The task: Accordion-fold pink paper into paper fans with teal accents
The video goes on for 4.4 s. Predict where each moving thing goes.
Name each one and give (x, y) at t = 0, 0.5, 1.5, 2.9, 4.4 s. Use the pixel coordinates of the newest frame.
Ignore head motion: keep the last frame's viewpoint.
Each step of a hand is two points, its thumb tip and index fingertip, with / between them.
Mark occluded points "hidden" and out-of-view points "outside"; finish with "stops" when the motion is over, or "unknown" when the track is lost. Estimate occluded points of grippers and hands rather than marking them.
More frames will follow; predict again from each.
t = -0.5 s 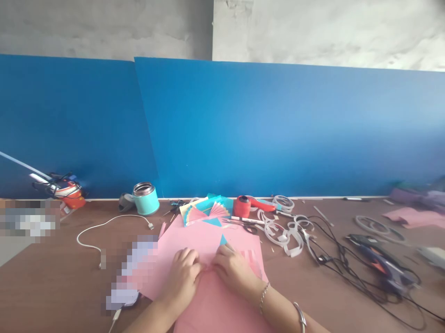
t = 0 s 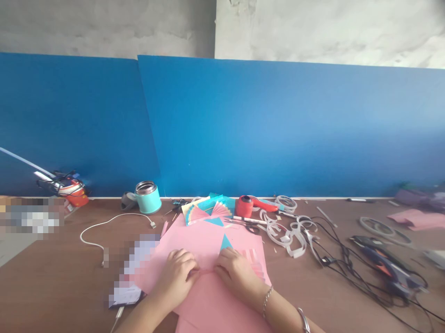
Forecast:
folded pink paper strip: (209, 269) (208, 265) (215, 263) (224, 257) (229, 249)
left hand: (196, 270)/(198, 276) (193, 264)/(193, 272) (204, 287)/(209, 280) (206, 264)/(207, 247) (214, 227)/(218, 231)
right hand: (221, 266)/(219, 275) (224, 261)/(227, 267) (216, 259)/(226, 252) (246, 266)/(247, 256) (236, 255)/(233, 252)

